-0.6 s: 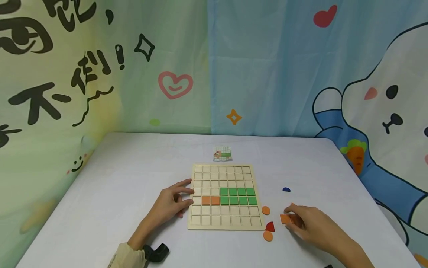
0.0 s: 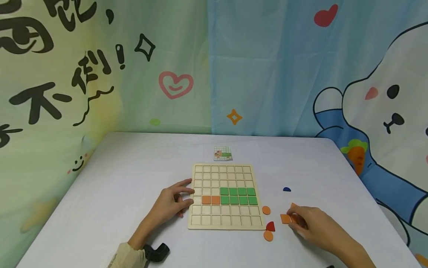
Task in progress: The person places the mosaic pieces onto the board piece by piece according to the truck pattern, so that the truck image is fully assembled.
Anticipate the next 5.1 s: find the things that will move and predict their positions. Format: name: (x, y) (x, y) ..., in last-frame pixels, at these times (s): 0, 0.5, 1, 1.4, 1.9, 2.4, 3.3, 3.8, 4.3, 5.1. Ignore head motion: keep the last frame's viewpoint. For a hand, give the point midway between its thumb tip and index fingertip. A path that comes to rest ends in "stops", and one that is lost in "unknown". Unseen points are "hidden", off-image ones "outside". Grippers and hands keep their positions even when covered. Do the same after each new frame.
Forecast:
orange square tile: (286, 219) (285, 217) (277, 215) (267, 213) (254, 211) (240, 209) (220, 204) (209, 201) (202, 200) (197, 199)
right hand: (289, 219) (289, 218) (281, 216) (271, 214) (259, 211) (247, 208) (227, 203) (217, 199) (210, 198) (207, 197)

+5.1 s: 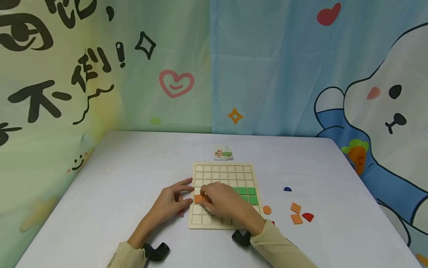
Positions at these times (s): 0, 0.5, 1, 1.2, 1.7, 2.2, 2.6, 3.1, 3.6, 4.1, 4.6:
right hand: (207, 197) (207, 197) (214, 197) (225, 199) (260, 200) (289, 205) (301, 208) stops

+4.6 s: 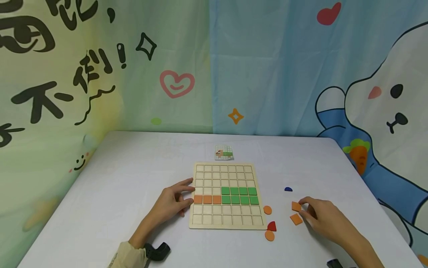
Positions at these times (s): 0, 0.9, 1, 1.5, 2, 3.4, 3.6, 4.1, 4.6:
orange square tile: (296, 206) (280, 201) (278, 201) (266, 197) (255, 195) (231, 192) (229, 191) (221, 188) (217, 190)
right hand: (301, 207) (285, 203) (283, 202) (271, 198) (260, 195) (237, 192) (235, 190) (227, 188) (224, 190)

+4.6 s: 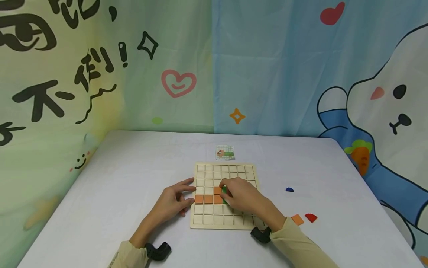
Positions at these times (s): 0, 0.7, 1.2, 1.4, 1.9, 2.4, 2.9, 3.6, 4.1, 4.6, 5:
orange square tile: (298, 220) (298, 220) (298, 220) (298, 220) (298, 220) (298, 220) (298, 220) (296, 218) (295, 217) (293, 213) (286, 209)
right hand: (225, 190) (226, 189) (242, 189) (253, 191) (277, 200) (295, 211) (300, 219) (299, 218) (298, 217) (296, 214) (289, 211)

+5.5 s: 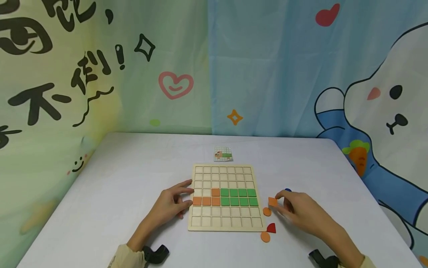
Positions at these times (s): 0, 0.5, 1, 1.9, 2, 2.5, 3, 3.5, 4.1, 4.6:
orange square tile: (273, 202) (260, 196) (249, 192) (237, 187) (235, 187) (230, 184) (223, 184) (217, 184) stops
right hand: (277, 203) (264, 197) (254, 192) (242, 187) (241, 187) (236, 185) (228, 184) (224, 184) stops

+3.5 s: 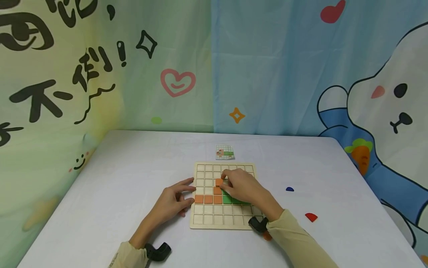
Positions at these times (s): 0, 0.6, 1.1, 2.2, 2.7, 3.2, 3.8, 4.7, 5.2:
red quarter-circle tile: (274, 226) (274, 226) (274, 226) (274, 226) (274, 226) (274, 226) (274, 226) (276, 224) (269, 212)
right hand: (226, 182) (224, 182) (223, 182) (248, 187) (264, 203) (277, 218) (278, 227) (279, 224) (272, 212)

